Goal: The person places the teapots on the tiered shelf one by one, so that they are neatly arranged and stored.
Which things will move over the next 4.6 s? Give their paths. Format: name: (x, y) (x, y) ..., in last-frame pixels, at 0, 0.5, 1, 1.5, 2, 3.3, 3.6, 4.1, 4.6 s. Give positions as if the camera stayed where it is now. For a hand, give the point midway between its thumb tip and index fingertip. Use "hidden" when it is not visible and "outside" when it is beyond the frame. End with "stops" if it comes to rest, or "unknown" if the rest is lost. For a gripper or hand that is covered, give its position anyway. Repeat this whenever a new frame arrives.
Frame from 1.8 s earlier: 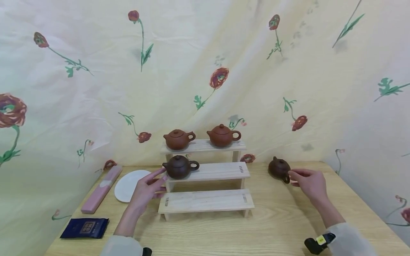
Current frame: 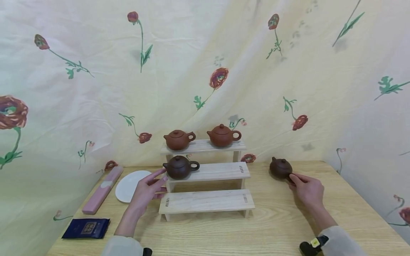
dark brown clay teapot: (281, 168) (282, 165) (280, 163) (277, 162) (270, 162) (229, 162) stops
right hand: (298, 175) (300, 172) (299, 168) (297, 167) (293, 166) (251, 161) (248, 161) stops

